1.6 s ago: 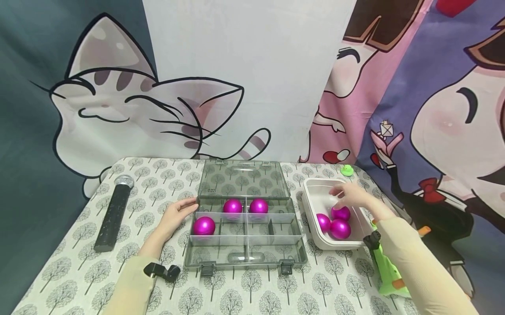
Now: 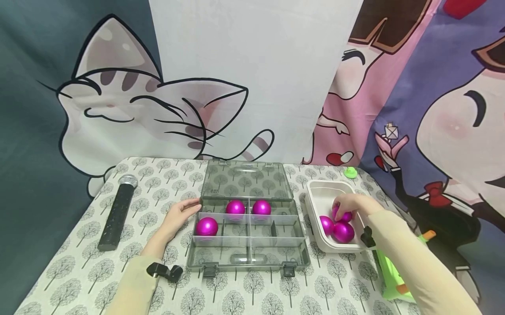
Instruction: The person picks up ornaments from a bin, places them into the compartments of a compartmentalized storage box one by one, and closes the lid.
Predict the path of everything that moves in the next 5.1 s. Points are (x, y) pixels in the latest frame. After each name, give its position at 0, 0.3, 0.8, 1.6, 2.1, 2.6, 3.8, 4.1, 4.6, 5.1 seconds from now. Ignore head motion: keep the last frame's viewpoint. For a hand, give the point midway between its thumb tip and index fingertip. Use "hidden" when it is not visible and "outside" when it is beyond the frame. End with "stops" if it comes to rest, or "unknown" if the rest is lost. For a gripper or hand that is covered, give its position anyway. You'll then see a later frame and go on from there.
magenta ball ornament: (343, 214) (342, 210) (338, 202) (327, 181) (309, 171) (287, 175) (239, 213) (238, 220) (237, 224) (237, 226)
right hand: (336, 220) (336, 213) (331, 203) (321, 180) (305, 171) (282, 175) (231, 218) (230, 225) (230, 229) (231, 230)

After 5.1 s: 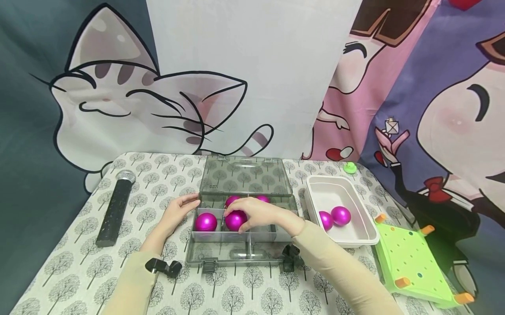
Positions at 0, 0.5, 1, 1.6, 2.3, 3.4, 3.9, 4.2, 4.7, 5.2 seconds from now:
right hand: (230, 226) (231, 227) (229, 217) (239, 197) (288, 170) (332, 190) (336, 201) (337, 207) (338, 215) (338, 218)

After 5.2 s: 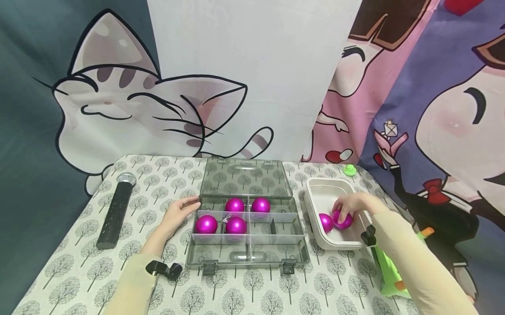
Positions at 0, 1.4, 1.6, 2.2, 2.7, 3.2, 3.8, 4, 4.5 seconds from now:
magenta ball ornament: (342, 219) (335, 178) (328, 175) (311, 169) (289, 177) (274, 191) (265, 210) (266, 214) (266, 219)
right hand: (338, 220) (331, 176) (325, 174) (308, 168) (286, 177) (268, 192) (260, 213) (259, 218) (259, 222)

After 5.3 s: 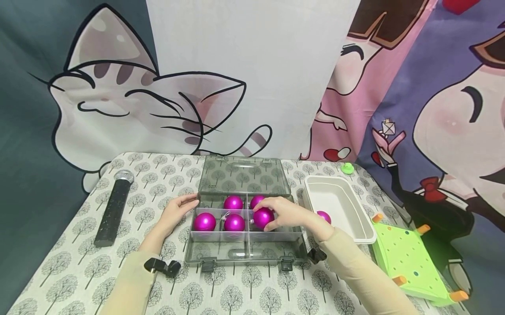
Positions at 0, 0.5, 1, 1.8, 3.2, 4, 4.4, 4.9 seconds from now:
right hand: (258, 222) (259, 223) (259, 225) (260, 225) (294, 192) (318, 201) (322, 211) (322, 220)

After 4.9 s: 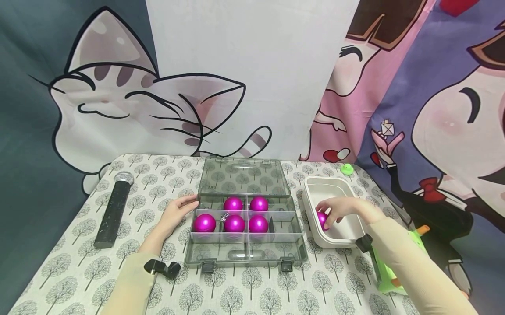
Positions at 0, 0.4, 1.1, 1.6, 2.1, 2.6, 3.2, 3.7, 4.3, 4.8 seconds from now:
magenta ball ornament: (322, 220) (322, 220) (324, 208) (326, 187) (310, 183) (294, 197) (286, 216) (287, 221) stops
right hand: (321, 221) (321, 223) (323, 211) (324, 190) (309, 184) (292, 199) (284, 219) (284, 224) stops

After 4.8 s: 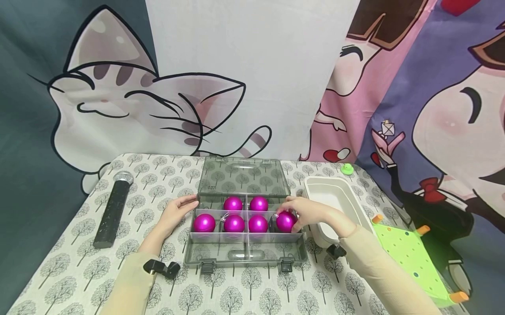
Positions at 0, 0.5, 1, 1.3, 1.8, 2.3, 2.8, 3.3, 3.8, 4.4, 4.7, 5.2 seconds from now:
translucent gray storage box lid: (244, 176) (244, 176) (244, 176) (244, 176) (244, 176) (244, 176) (244, 176) (244, 176) (244, 176) (244, 173) (243, 168) (245, 164)
right hand: (285, 225) (285, 224) (284, 209) (285, 190) (287, 172) (284, 169) (283, 175) (284, 183) (288, 182) (287, 179) (289, 171) (289, 167)

